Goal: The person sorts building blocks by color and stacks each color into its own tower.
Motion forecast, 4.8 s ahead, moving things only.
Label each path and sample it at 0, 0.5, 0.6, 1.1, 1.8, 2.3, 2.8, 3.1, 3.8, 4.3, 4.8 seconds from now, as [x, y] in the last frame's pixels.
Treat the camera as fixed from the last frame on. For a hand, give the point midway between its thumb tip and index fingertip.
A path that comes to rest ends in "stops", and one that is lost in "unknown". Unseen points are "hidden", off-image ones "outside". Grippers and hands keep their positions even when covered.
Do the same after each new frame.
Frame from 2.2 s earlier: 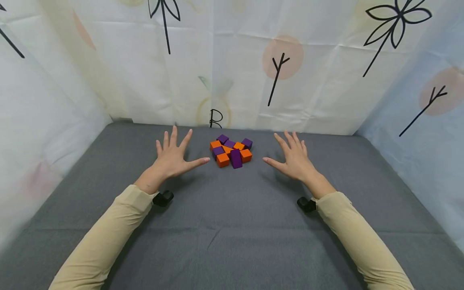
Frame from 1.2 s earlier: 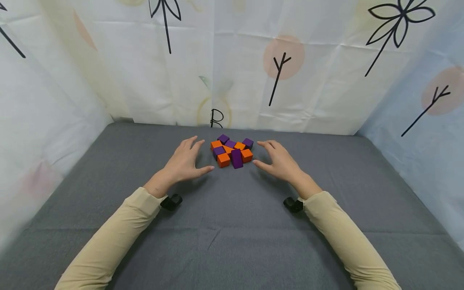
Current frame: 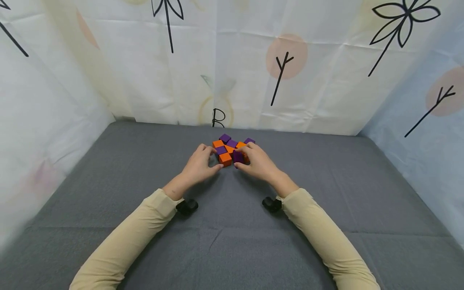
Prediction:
orange cube block: [225, 160] [225, 160] [225, 160] [226, 160] [222, 167] [209, 171] [203, 169] [200, 170] stops
left hand: [218, 160] [222, 162] [222, 162] [222, 163] [219, 170] [206, 173] [201, 172] [198, 172] [194, 172] stops
right hand: [234, 159] [228, 161] [228, 161] [227, 161] [223, 168] [212, 173] [204, 172] [202, 172] [200, 172] [205, 166] [205, 153]

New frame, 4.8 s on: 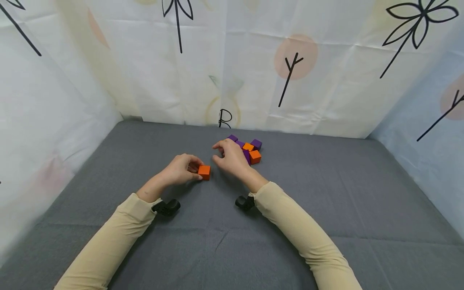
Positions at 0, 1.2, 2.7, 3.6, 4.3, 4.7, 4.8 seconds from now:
orange cube block: [224, 145] [224, 145] [217, 140] [215, 150] [216, 165] [216, 172] [215, 173]
right hand: [212, 153] [218, 143] [215, 138] [213, 148] [214, 166] [214, 172] [213, 172]

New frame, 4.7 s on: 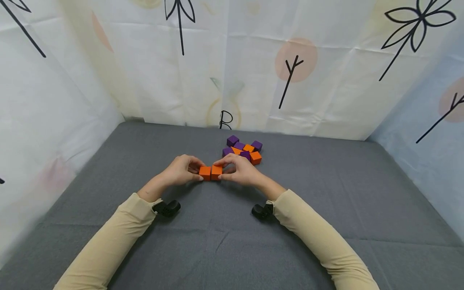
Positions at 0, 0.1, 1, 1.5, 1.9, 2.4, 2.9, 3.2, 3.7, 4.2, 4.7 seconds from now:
right hand: [215, 172] [214, 173] [217, 170] [227, 165] [238, 161] [249, 157] [253, 155] [254, 157] [257, 159] [258, 155] [251, 153]

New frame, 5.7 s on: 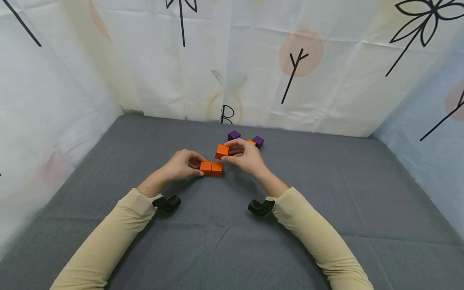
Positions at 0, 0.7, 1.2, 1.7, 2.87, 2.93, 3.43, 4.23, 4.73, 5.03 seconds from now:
orange cube block: [222, 151] [209, 159] [206, 162] stops
right hand: [222, 153] [208, 160] [206, 162] [206, 162] [206, 162] [207, 161] [220, 151] [245, 143] [250, 144] [250, 145]

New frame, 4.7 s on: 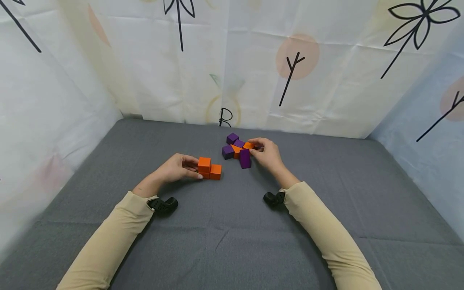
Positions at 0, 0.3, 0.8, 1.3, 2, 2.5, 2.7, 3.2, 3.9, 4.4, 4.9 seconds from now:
light orange cube block: [248, 146] [248, 146] [249, 146] [250, 145] [251, 141] [244, 146] [240, 150] [231, 155] [220, 163] [216, 164] [216, 165]
right hand: [248, 146] [249, 147] [250, 148] [251, 146] [252, 140] [245, 146] [240, 149] [232, 154] [221, 161] [216, 163] [216, 163]

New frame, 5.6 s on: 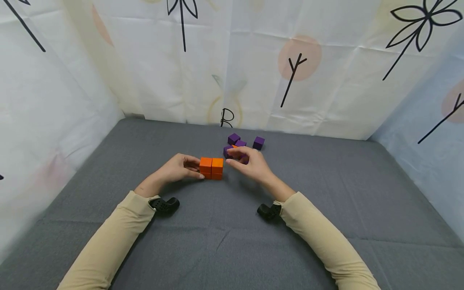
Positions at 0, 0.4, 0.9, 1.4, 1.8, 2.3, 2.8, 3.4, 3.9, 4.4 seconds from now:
right hand: [226, 157] [232, 152] [233, 151] [235, 152] [236, 151] [235, 144] [229, 141] [227, 144] [229, 146] [229, 148]

